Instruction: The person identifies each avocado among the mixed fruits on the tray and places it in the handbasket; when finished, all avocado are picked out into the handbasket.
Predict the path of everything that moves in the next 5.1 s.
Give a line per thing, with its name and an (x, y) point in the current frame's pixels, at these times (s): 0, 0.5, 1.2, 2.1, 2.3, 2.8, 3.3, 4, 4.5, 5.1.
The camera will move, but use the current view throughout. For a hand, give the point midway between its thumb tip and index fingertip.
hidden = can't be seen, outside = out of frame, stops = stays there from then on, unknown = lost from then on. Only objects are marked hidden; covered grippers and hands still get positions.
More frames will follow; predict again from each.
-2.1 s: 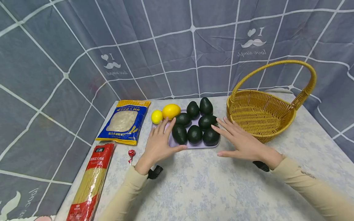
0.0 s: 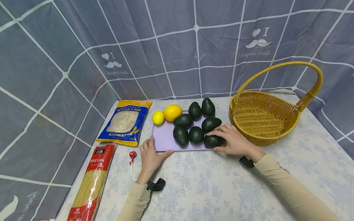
dark green avocado: (213, 141) (214, 141) (218, 142) (231, 128) (237, 124) (258, 112) (263, 97) (255, 96) (249, 100) (249, 104)
right hand: (209, 143) (209, 143) (211, 144) (226, 130) (234, 125) (255, 112) (258, 97) (251, 94) (246, 99) (246, 102)

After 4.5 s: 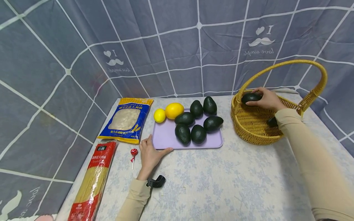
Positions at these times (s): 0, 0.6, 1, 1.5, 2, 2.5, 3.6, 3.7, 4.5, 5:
right hand: (248, 98) (248, 101) (251, 101) (258, 100) (263, 102) (249, 113) (209, 118) (208, 119) (206, 123) (207, 123)

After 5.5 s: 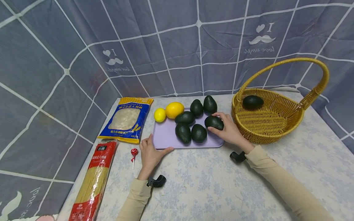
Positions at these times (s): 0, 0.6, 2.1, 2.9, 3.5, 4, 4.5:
dark green avocado: (214, 123) (217, 118) (276, 92) (272, 98) (272, 104) (271, 107) (272, 107)
right hand: (209, 122) (213, 117) (276, 89) (270, 93) (269, 100) (269, 104) (273, 103)

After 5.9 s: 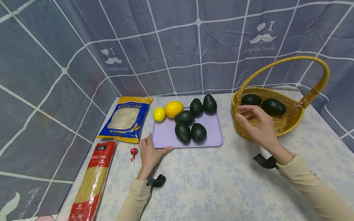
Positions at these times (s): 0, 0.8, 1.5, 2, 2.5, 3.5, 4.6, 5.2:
dark green avocado: (199, 133) (199, 133) (198, 133) (201, 133) (205, 135) (216, 125) (263, 107) (265, 98)
right hand: (238, 113) (195, 127) (191, 132) (194, 133) (198, 136) (217, 125) (267, 104) (269, 93)

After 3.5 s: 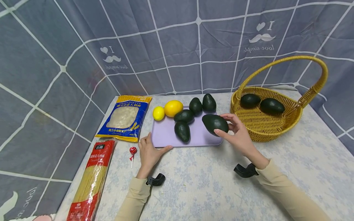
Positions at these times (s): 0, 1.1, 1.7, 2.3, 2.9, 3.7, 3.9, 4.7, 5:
dark green avocado: (216, 125) (262, 106) (265, 97) (256, 103) (249, 109) (247, 110) (247, 111) stops
right hand: (216, 124) (267, 104) (268, 92) (258, 97) (248, 103) (247, 105) (249, 107) (255, 104) (257, 106)

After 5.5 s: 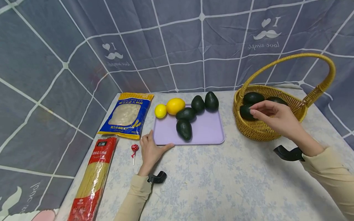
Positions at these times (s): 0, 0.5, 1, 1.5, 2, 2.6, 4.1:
dark green avocado: (184, 130) (184, 130) (184, 130) (184, 129) (183, 128) (187, 130) (219, 125)
right hand: (250, 112) (221, 120) (191, 125) (178, 129) (176, 127) (180, 131) (214, 123)

